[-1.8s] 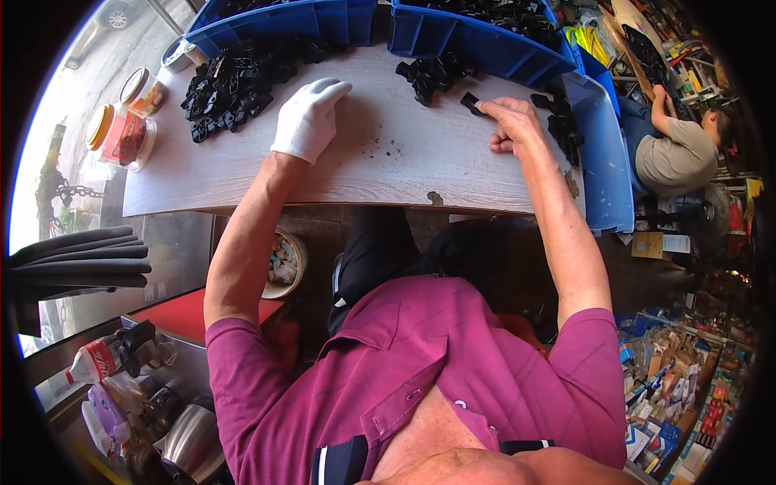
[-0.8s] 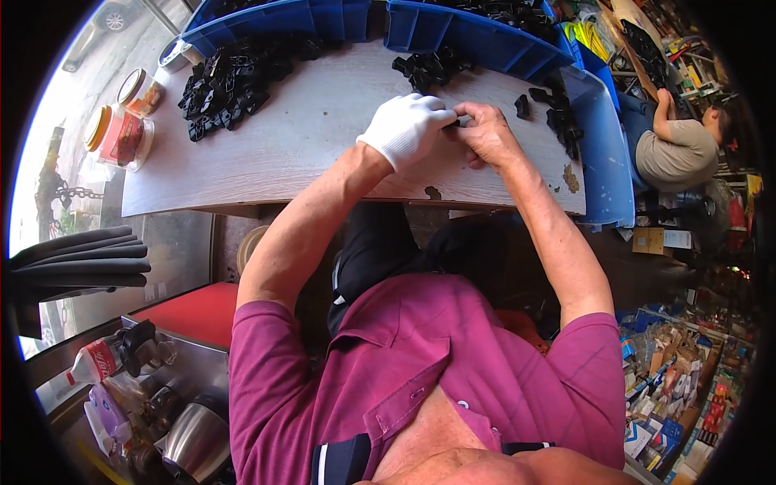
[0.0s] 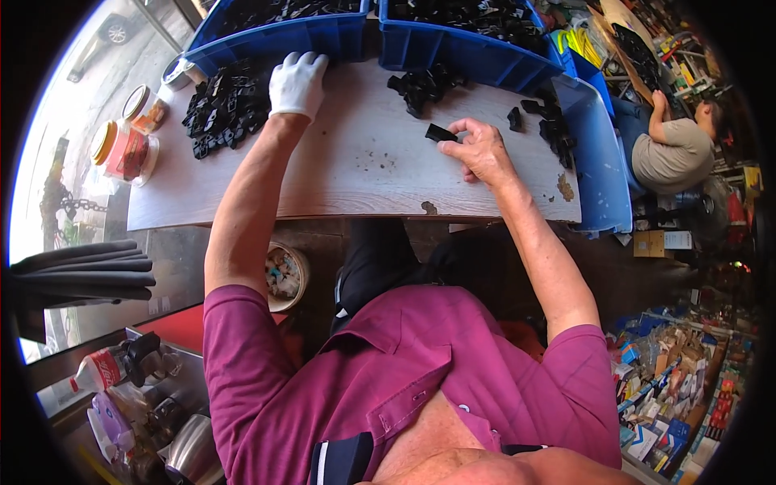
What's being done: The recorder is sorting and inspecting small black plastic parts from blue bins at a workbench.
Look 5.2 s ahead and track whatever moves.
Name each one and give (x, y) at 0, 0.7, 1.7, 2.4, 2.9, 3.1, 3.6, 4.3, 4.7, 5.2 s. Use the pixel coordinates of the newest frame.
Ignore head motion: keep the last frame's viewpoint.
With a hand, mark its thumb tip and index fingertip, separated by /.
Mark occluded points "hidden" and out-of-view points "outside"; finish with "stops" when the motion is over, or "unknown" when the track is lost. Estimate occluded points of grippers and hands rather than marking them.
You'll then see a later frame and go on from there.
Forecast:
black plastic housing: (440, 133) (516, 121) hidden hidden hidden hidden hidden hidden hidden hidden
black plastic clip: hidden hidden (351, 112) (440, 139) (443, 142) hidden hidden hidden hidden hidden
black plastic housing: hidden hidden (457, 88) (448, 136) (450, 139) (453, 136) (454, 126) hidden hidden hidden
bunch of black plastic parts: (553, 126) (553, 126) (553, 126) (553, 126) (553, 126) (553, 126) (553, 126) (557, 105) (546, 94) hidden
black plastic clip: hidden hidden hidden hidden hidden hidden hidden (341, 93) (341, 92) (356, 100)
left hand: (315, 70)/(324, 58) (342, 97)/(340, 98) (340, 117)/(347, 104) (428, 134)/(441, 124) (425, 148)/(444, 134) (423, 150)/(445, 130) (358, 93)/(368, 78) (334, 96)/(334, 86) (338, 99)/(334, 90) (348, 107)/(352, 92)
right hand: (443, 147)/(449, 136) (513, 112)/(519, 112) (444, 98)/(450, 84) (451, 147)/(451, 136) (453, 148)/(447, 137) (450, 147)/(442, 135) (455, 136)/(463, 128) (552, 120)/(557, 126) (553, 110)/(574, 109) (536, 97)/(554, 86)

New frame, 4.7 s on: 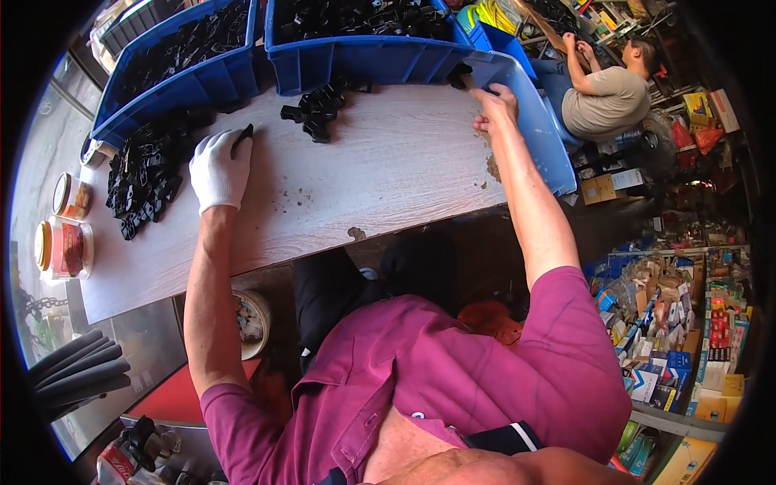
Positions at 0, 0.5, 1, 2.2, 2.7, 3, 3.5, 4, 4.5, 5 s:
black plastic clip: (246, 132) (262, 137) (282, 131) (341, 141) (355, 156) hidden hidden hidden hidden hidden
black plastic housing: hidden hidden hidden (355, 150) (363, 153) (368, 149) (361, 154) (450, 107) hidden hidden
black plastic housing: hidden hidden hidden hidden hidden hidden hidden (335, 138) (347, 152) (347, 152)
left hand: (244, 140)/(238, 132) (256, 146)/(256, 130) (273, 137)/(278, 124) (333, 151)/(339, 134) (344, 161)/(357, 143) (345, 163)/(358, 146) (342, 154)/(349, 133) (317, 135)/(329, 124) (329, 141)/(339, 134) (337, 146)/(344, 140)
right hand: (469, 90)/(492, 84) (449, 81)/(468, 66) (483, 89)/(493, 92) (360, 162)/(362, 149) (362, 163)/(360, 150) (365, 162)/(357, 148) (362, 165)/(362, 149) (448, 107)/(455, 104) (352, 127)/(355, 129) (348, 131)/(353, 138)

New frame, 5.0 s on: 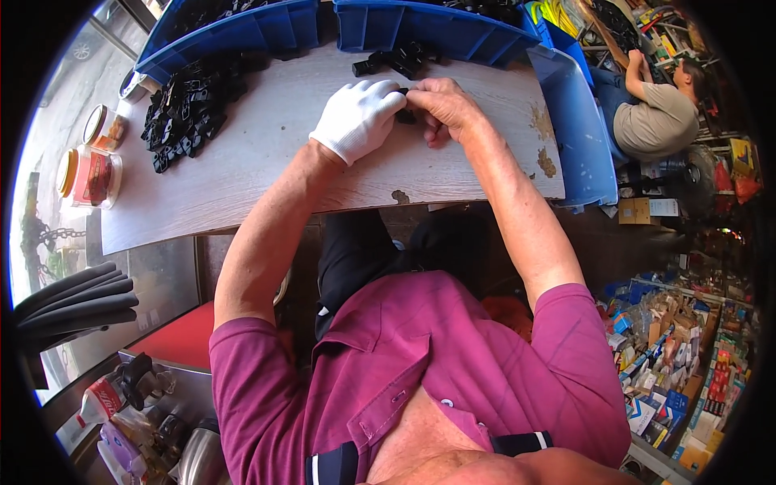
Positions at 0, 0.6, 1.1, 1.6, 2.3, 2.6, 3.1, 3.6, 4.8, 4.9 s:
black plastic housing: (406, 116) (396, 104) (391, 100) stops
black plastic housing: (404, 92) (413, 90) (406, 89) (390, 108) (388, 114) (391, 115) (400, 116) (393, 114) (525, 109) (525, 109)
black plastic clip: hidden hidden hidden hidden (337, 93) (370, 117) hidden hidden hidden hidden
left hand: (392, 108)/(399, 104) (383, 94)/(382, 83) (402, 109)/(401, 79) (364, 101)/(363, 82) (335, 98)/(334, 86) (365, 119)/(374, 104) (376, 133)/(386, 115) (367, 130)/(376, 108) (265, 107)/(269, 97) (269, 109)/(272, 98)
right hand: (404, 96)/(409, 104) (417, 94)/(416, 84) (407, 100)/(401, 84) (390, 115)/(391, 103) (389, 121)/(393, 110) (384, 127)/(386, 111) (392, 128)/(387, 112) (392, 127)/(390, 110) (403, 96)/(415, 95) (401, 98)/(412, 96)

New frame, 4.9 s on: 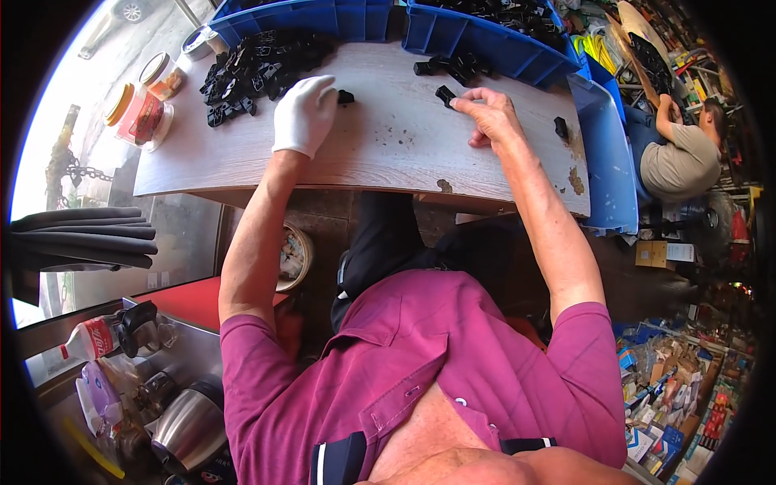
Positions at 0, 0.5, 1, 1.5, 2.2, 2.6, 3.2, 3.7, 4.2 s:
black plastic housing: (445, 96) (446, 103) (438, 109) (451, 108) (446, 105) (464, 96) (557, 109) (553, 97) (553, 97)
black plastic clip: (344, 97) (345, 86) (424, 101) hidden hidden hidden hidden hidden hidden
black plastic clip: hidden hidden hidden hidden hidden (372, 93) (374, 82) (375, 76) (382, 79)
left hand: (331, 90)/(335, 81) (341, 83)/(339, 80) (410, 104)/(421, 91) (430, 121)/(446, 107) (300, 76)/(308, 62) (359, 87)/(366, 79) (366, 86)/(365, 78) (373, 80)/(373, 73) (379, 84)/(382, 71)
right hand: (452, 102)/(462, 103) (447, 111)/(455, 100) (442, 120)/(445, 107) (449, 123)/(446, 110) (445, 118)/(453, 108) (463, 106)/(471, 104) (555, 104)/(559, 106) (491, 83)/(505, 74) (482, 87)/(494, 93)

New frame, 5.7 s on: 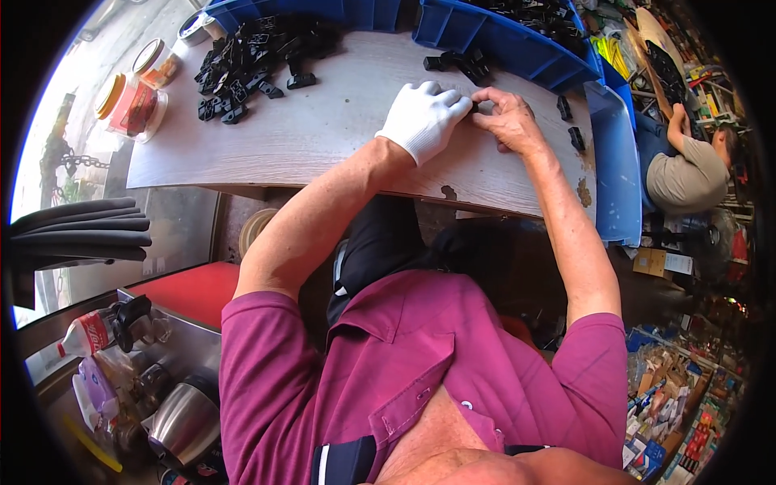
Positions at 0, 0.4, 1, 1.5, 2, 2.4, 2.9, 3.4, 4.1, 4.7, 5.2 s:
black plastic housing: (477, 108) (470, 105) (558, 112) stops
black plastic clip: hidden hidden (363, 84) (383, 92) (441, 73) (450, 104) hidden hidden hidden hidden hidden
black plastic housing: hidden hidden hidden (468, 69) (464, 84) (455, 103) (447, 106) (460, 111) (440, 106) (477, 92) (552, 94)
black plastic clip: hidden hidden hidden hidden hidden hidden hidden hidden hidden (367, 98) (387, 108)
left hand: (450, 113)/(465, 100) (355, 77)/(371, 64) (357, 83)/(367, 71) (373, 97)/(376, 90) (438, 79)/(437, 68) (440, 102)/(454, 92) (430, 107)/(444, 96) (435, 119)/(450, 107) (250, 90)/(251, 74) (351, 99)/(369, 77) (365, 117)/(385, 103)
right hand: (474, 116)/(471, 102) (472, 119)/(477, 110) (548, 97)/(553, 101) (467, 77)/(477, 80) (461, 92)/(465, 98) (449, 107)/(452, 98) (445, 114)/(443, 102) (446, 122)/(444, 106) (440, 118)/(448, 104) (476, 100)/(484, 97) (541, 96)/(549, 91)

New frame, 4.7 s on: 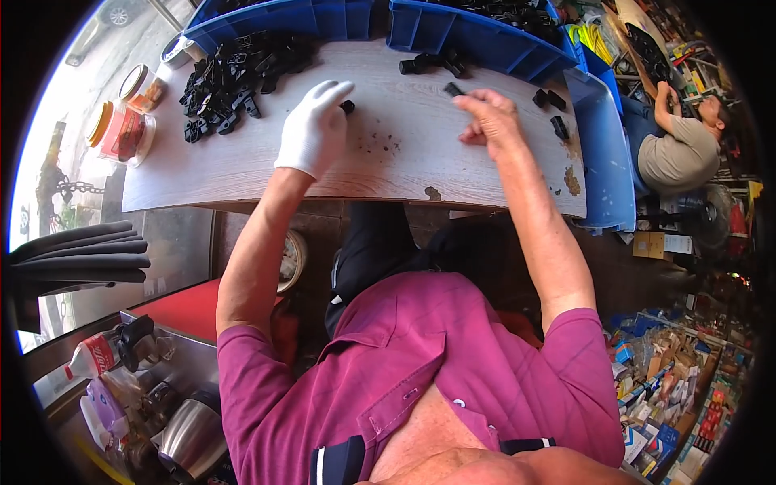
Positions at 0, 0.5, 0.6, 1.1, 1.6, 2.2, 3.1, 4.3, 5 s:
black plastic housing: (455, 91) (531, 85) (521, 87) stops
black plastic clip: (347, 107) (367, 115) (371, 117) (380, 112) (377, 110) (375, 109) (375, 103) hidden hidden
black plastic housing: hidden hidden hidden (468, 60) (467, 77) (465, 91) (437, 116) (448, 123) (483, 95)
left hand: (331, 109)/(346, 86) (347, 126)/(365, 110) (354, 124)/(369, 109) (370, 119)/(374, 108) (369, 117)/(372, 106) (366, 114)/(375, 99) (375, 106)/(381, 89) (425, 131)/(434, 115) (292, 122)/(297, 110)
right hand: (456, 98)/(463, 95) (521, 88)/(529, 82) (501, 84)/(510, 73) (450, 65)/(461, 55) (465, 73)/(473, 70) (464, 92)/(472, 97) (438, 123)/(447, 108) (441, 131)/(443, 118) (479, 101)/(486, 97)

